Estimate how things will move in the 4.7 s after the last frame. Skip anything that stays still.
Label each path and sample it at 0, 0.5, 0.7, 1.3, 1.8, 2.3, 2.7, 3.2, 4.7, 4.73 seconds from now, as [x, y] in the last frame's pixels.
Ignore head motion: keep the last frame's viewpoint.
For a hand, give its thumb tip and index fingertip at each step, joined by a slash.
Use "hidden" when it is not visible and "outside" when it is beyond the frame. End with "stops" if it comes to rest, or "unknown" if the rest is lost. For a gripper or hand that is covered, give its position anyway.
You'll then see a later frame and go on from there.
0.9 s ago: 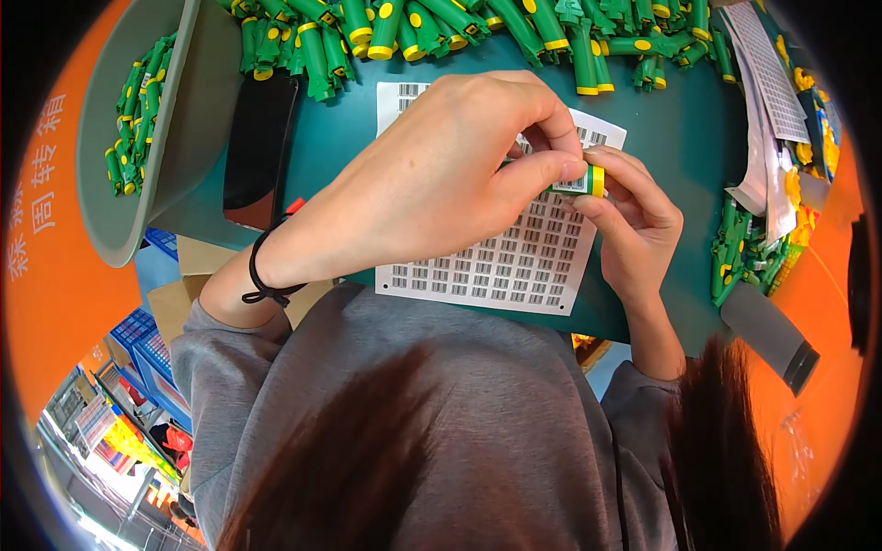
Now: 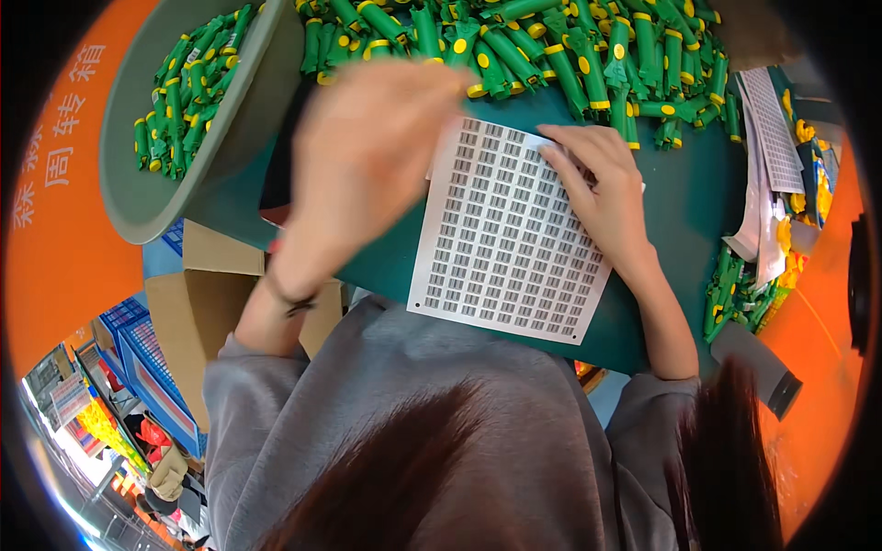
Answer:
green tube with yellow cap: [619, 113] [619, 113] [619, 113] [632, 127] [607, 176] [595, 197] [593, 199] [581, 210] hidden hidden
white barcode sticker sheet: [513, 231] [513, 244] [515, 244] [521, 248] [528, 262] [528, 262] [528, 262] [528, 262] [505, 254] [505, 255]
small barcode sticker: hidden hidden hidden [510, 147] [626, 187] [615, 213] [610, 213] hidden hidden hidden
left hand: [420, 108]/[427, 76] [491, 157]/[498, 142] [487, 159]/[497, 148] [499, 148]/[496, 133] [599, 176]/[599, 162] [588, 200]/[587, 185] [587, 201]/[583, 186] [593, 219]/[585, 202] [458, 172]/[476, 151] [458, 173]/[476, 151]
right hand: [555, 156]/[552, 132] [545, 155]/[541, 144] [544, 155]/[539, 145] [644, 153]/[656, 138] [619, 213]/[642, 182] [603, 229]/[625, 189] [603, 231]/[623, 192] [603, 239]/[624, 194] [581, 188]/[581, 176] [581, 188]/[581, 176]

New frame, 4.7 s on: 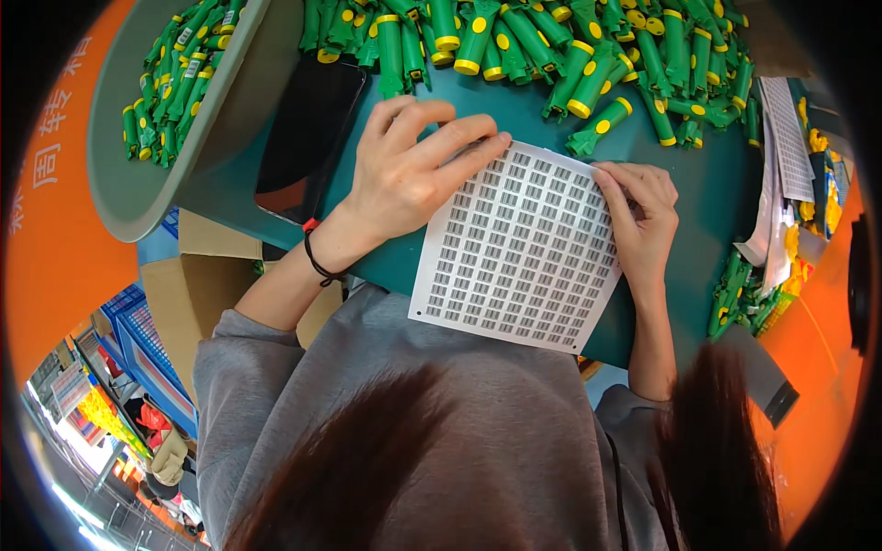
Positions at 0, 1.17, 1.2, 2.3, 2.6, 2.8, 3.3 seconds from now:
green tube with yellow cap: [599, 127] [624, 132] [631, 137] [596, 214] [596, 216] [595, 216] [582, 221]
small barcode sticker: hidden [506, 142] [505, 143] [620, 225] [619, 226] [617, 226] [597, 223]
left hand: [472, 159]/[493, 138] [476, 146]/[488, 135] [476, 148]/[488, 138] [596, 220]/[594, 203] [594, 219]/[593, 203] [595, 221]/[595, 203] [603, 208]/[591, 218]
right hand: [598, 181]/[598, 168] [653, 151]/[652, 126] [659, 161]/[659, 136] [604, 241]/[625, 200] [603, 244]/[625, 200] [602, 243]/[624, 202] [595, 247]/[614, 203]

